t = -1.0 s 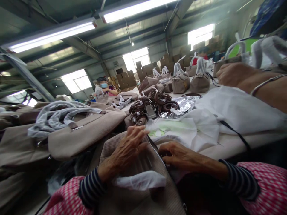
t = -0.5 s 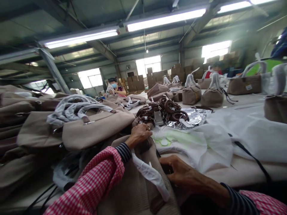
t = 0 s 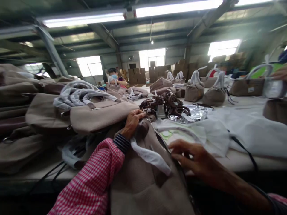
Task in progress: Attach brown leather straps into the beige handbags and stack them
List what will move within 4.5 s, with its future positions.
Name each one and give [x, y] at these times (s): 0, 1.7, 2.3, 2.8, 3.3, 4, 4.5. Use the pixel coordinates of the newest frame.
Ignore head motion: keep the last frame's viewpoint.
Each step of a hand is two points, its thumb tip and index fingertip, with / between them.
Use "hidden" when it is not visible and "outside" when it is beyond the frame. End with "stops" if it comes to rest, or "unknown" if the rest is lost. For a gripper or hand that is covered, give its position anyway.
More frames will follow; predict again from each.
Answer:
beige ribbed handbag with wrapped handles: [146, 173] hidden hidden [127, 79] [147, 122] [159, 141] [163, 151]

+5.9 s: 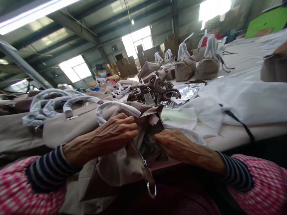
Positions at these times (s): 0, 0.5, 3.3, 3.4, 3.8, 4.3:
beige ribbed handbag with wrapped handles: [130, 152] [132, 151] hidden [47, 78] [47, 78] hidden
beige handbag with wrapped handles: [74, 125] [74, 125] [74, 125] [74, 125] [79, 128] [56, 109]
left hand: [132, 132]/[129, 141] [144, 145]/[146, 152] unknown
right hand: [161, 143]/[156, 144] [147, 143]/[150, 142] unknown

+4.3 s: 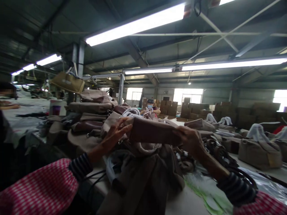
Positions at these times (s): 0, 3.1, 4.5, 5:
beige handbag with wrapped handles: [155, 131] [208, 198] [196, 207] outside
left hand: [132, 124]/[132, 118] outside [203, 165]/[197, 160] [193, 159]/[191, 165]
right hand: [174, 131]/[173, 134] outside [208, 177]/[206, 178] [209, 180]/[214, 190]

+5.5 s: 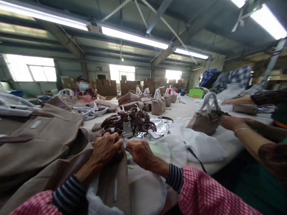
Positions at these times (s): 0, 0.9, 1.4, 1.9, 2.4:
beige handbag with wrapped handles: [112, 176] outside [110, 184] [109, 199] [95, 214]
left hand: [120, 138]/[119, 143] [135, 199]/[130, 194] [132, 187]/[128, 194] [130, 189]/[125, 190] [105, 186]/[96, 204]
right hand: [127, 148]/[129, 152] [138, 189]/[140, 196] [216, 130]/[220, 124] [125, 170]/[121, 173] [120, 181]/[124, 187]

